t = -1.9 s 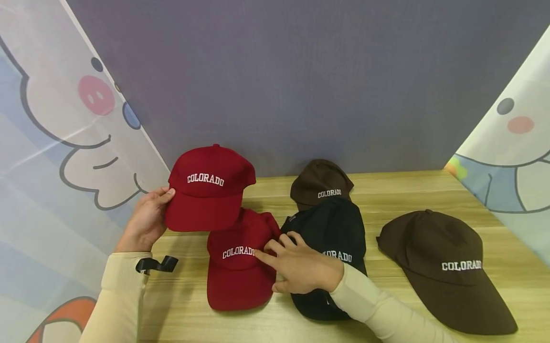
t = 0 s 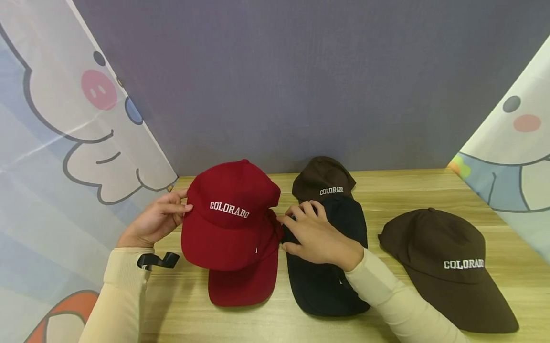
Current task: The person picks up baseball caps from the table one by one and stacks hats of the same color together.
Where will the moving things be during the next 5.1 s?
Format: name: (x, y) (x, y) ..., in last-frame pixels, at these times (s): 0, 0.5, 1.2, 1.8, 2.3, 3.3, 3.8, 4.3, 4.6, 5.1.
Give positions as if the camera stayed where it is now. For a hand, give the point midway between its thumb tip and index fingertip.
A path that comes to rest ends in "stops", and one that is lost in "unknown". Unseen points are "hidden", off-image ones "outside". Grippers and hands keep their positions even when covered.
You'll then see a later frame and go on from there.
red baseball cap: (229, 213) (231, 219) (236, 228) (238, 234) (238, 236) (237, 243) (237, 245) stops
left hand: (190, 204) (181, 216) (199, 215) (203, 220) (201, 214) (196, 225) (197, 231) (196, 237) (195, 242) (197, 245)
right hand: (279, 238) (279, 237) (282, 233) (286, 224) stops

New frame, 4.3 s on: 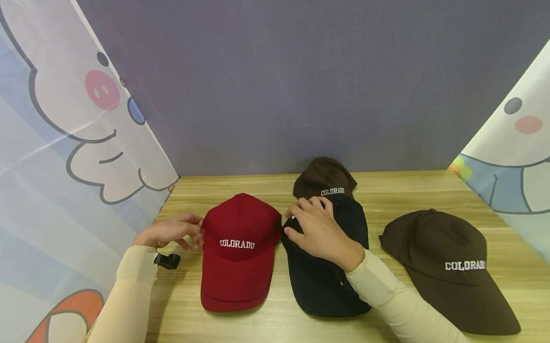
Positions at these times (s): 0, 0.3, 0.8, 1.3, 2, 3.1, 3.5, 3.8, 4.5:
red baseball cap: (238, 247) (238, 247) (237, 248) (237, 247) (237, 248) (242, 236) (241, 238) (239, 242) (237, 243)
black baseball cap: (326, 264) (326, 264) (326, 264) (326, 264) (326, 264) (331, 258) (324, 258) (319, 257) (314, 258)
left hand: (198, 237) (197, 242) (198, 245) (198, 235) (220, 216) (227, 216) (222, 219) (218, 223) (226, 218)
right hand: (286, 228) (286, 228) (286, 228) (286, 229) (291, 223) (333, 213) (325, 212) (319, 212) (312, 212)

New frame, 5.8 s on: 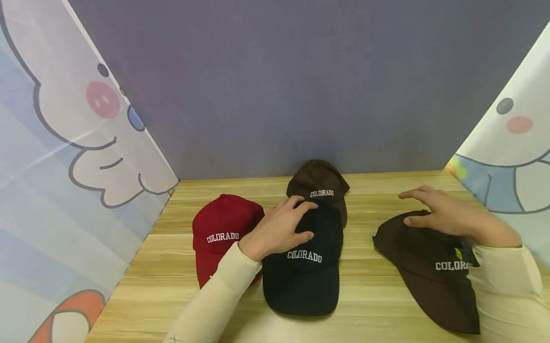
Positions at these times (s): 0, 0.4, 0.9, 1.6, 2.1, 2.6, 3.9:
brown baseball cap: (432, 270) (434, 268) (421, 269) (408, 273) (392, 262) hidden (394, 265)
left hand: (315, 223) (313, 224) (316, 223) (315, 222) (315, 223) (314, 222) (305, 172)
right hand: (406, 210) (434, 223) (415, 223) (411, 224) (404, 216) unknown

